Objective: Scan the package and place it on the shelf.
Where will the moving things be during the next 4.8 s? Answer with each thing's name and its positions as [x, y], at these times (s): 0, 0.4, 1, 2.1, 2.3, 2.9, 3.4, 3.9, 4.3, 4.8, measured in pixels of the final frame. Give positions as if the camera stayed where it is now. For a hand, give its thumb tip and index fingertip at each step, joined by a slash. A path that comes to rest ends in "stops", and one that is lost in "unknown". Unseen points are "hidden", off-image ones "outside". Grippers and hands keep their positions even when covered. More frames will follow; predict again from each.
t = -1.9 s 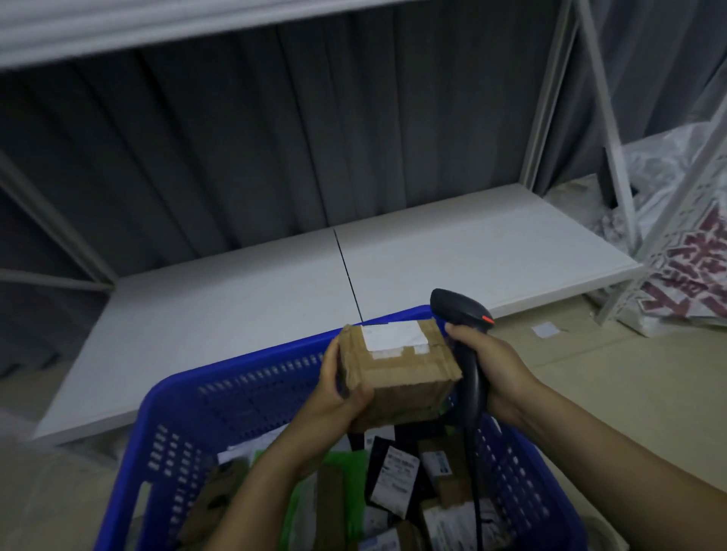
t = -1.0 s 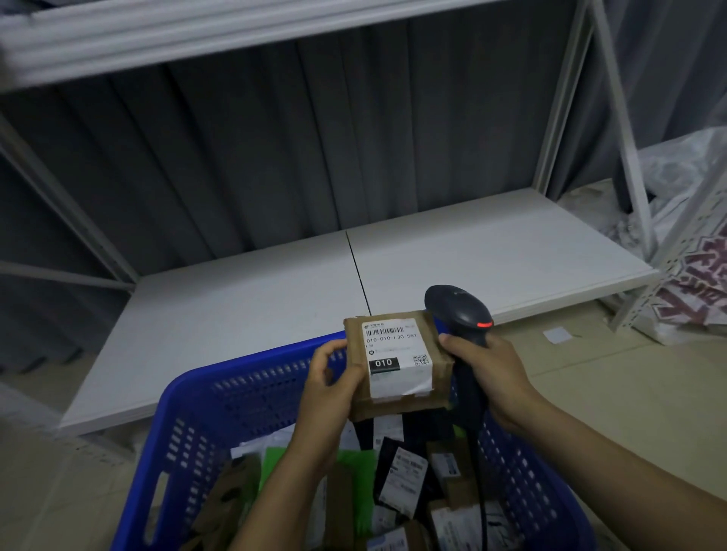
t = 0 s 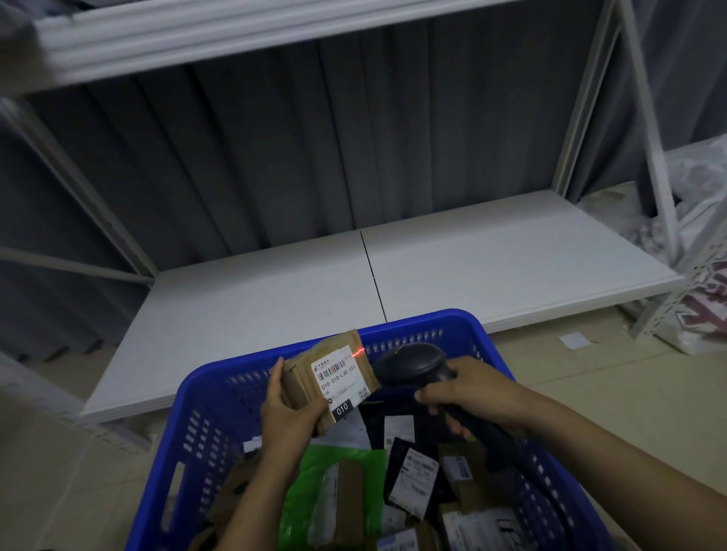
black corded barcode scanner: [434, 379] [422, 364] [400, 235] outside outside outside outside [385, 383] [388, 424] [393, 431]
taped cardboard box with 010 label: [332, 378] [330, 360] [294, 237] outside outside outside stops
left hand: [326, 403]/[282, 355] [321, 382]/[279, 344] [262, 231]/[232, 185] unknown
right hand: [416, 394]/[431, 406] [404, 380]/[416, 387] [359, 247]/[369, 232] outside outside outside outside [366, 405]/[384, 408] [366, 440]/[382, 436] [373, 446]/[384, 446]

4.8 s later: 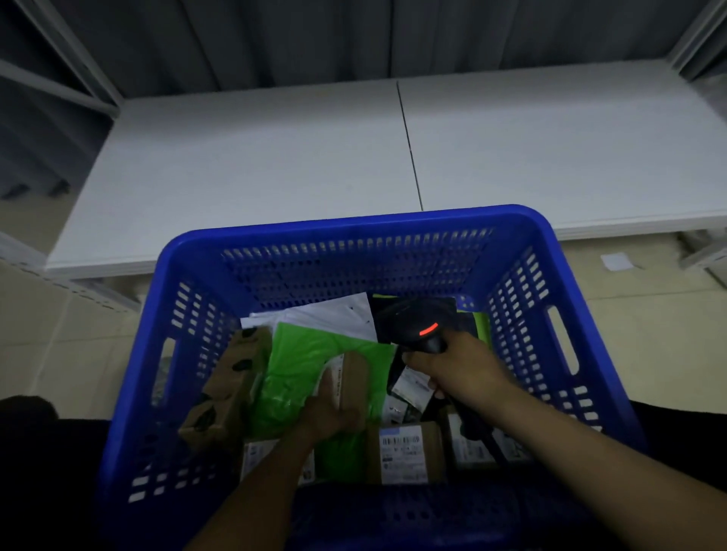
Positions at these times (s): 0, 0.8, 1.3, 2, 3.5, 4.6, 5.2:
black corded barcode scanner: [431, 343] [443, 317] [423, 341] [413, 350] hidden hidden hidden
small cardboard box with full-face white label: [343, 390] [363, 306] [277, 320] [272, 324] hidden hidden hidden
left hand: [362, 411]/[323, 366] [371, 351]/[337, 294] [266, 346]/[243, 297] [262, 348]/[239, 299] unknown
right hand: [405, 357]/[416, 357] [413, 322]/[410, 312] [413, 366]/[427, 355] [402, 376]/[415, 363] unknown

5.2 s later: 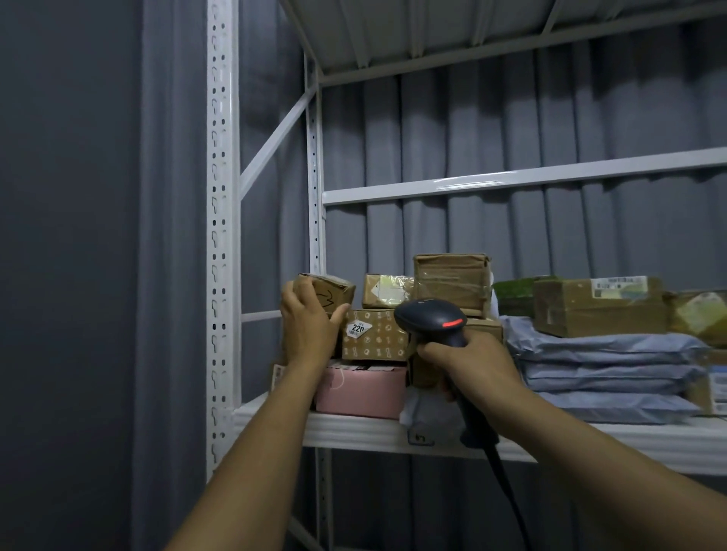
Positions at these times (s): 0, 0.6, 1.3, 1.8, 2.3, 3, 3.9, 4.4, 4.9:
black corded barcode scanner: [444, 341] [479, 357] outside outside outside outside outside outside outside
left hand: [347, 306]/[310, 282] [350, 322]/[328, 307] outside outside outside outside outside outside outside
right hand: [422, 351]/[430, 363] [455, 366]/[464, 373] outside outside outside outside outside outside outside

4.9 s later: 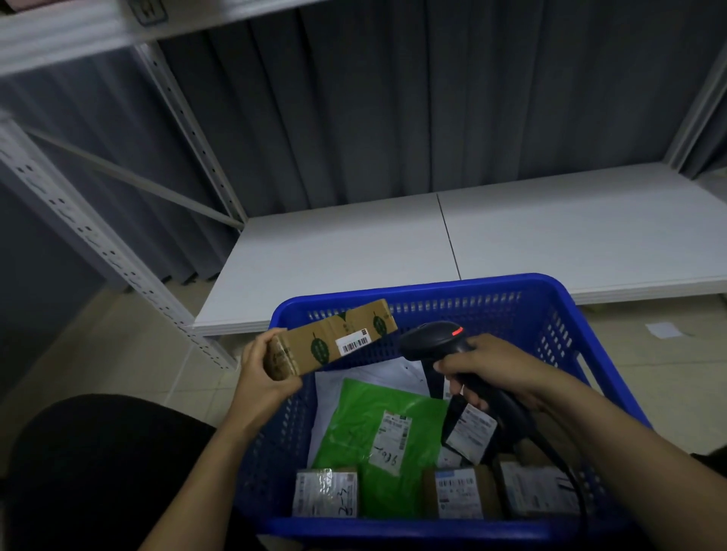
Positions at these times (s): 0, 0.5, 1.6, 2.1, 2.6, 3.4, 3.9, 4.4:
black corded barcode scanner: [452, 354] [555, 269] hidden outside outside outside [634, 335] [645, 387]
long cardboard box with green leaf print: [332, 340] [426, 238] hidden outside outside outside hidden hidden
left hand: [300, 383]/[293, 332] [384, 277]/[362, 229] unknown
right hand: [436, 368]/[449, 383] [525, 279]/[529, 287] outside outside outside outside [604, 346]/[620, 361] [623, 394]/[642, 405]

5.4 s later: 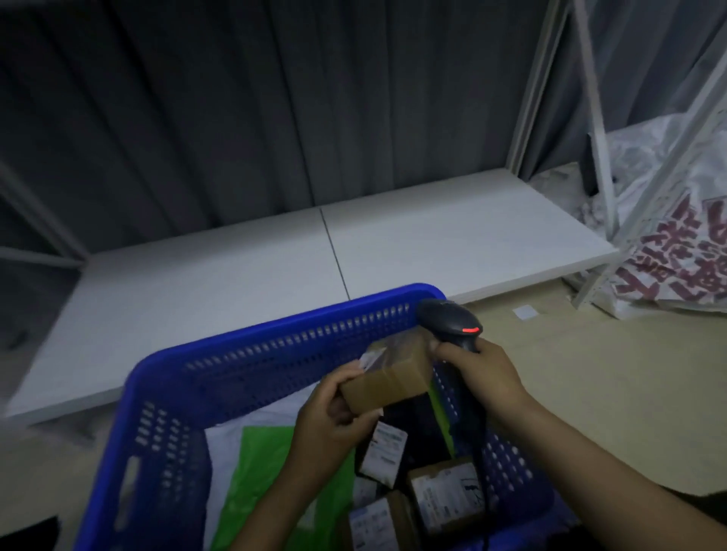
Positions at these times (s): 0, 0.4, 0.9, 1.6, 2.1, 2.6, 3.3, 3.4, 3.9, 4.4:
black corded barcode scanner: [457, 341] [410, 345] [410, 330] [387, 343] [361, 383] [355, 379] [369, 246] [375, 202] outside outside
flat cardboard box with two small labels: [389, 370] [331, 352] [328, 399] [302, 368] [227, 382] [236, 373] [226, 253] [215, 214] outside outside
left hand: [381, 412]/[367, 373] [311, 381]/[291, 355] [314, 403]/[289, 348] [276, 393]/[254, 359] [215, 414]/[168, 382] [224, 404]/[175, 374] [196, 260]/[146, 209] [180, 208]/[142, 160] outside outside
right hand: [431, 346]/[436, 353] [386, 352]/[382, 348] [387, 329]/[388, 337] [366, 345]/[361, 347] [340, 402]/[351, 411] [332, 400]/[343, 409] [332, 266]/[333, 250] [332, 211]/[334, 198] outside outside

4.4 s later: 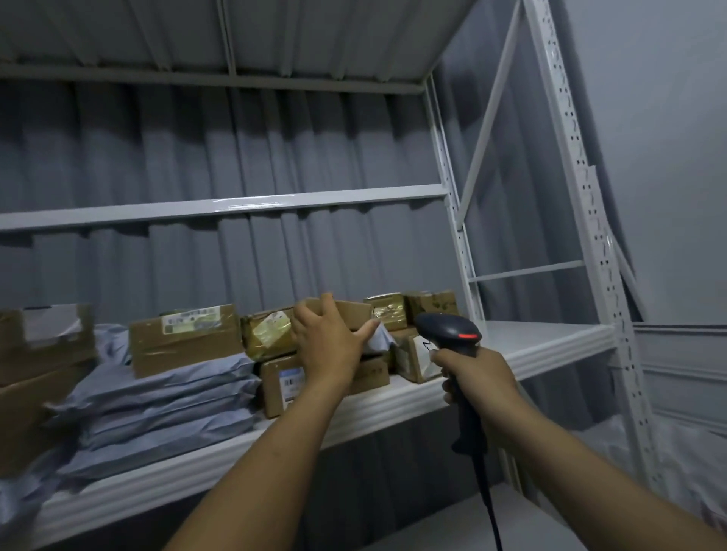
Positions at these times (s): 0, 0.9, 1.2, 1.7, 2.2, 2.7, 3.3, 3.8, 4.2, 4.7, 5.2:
black corded barcode scanner: [457, 352] [454, 401] outside outside outside outside outside outside outside outside outside
left hand: [378, 315]/[327, 294] [362, 365]/[348, 327] outside/[356, 524] outside outside outside outside outside outside outside outside
right hand: [432, 357]/[435, 360] [430, 405]/[439, 417] outside outside outside outside outside outside outside outside outside

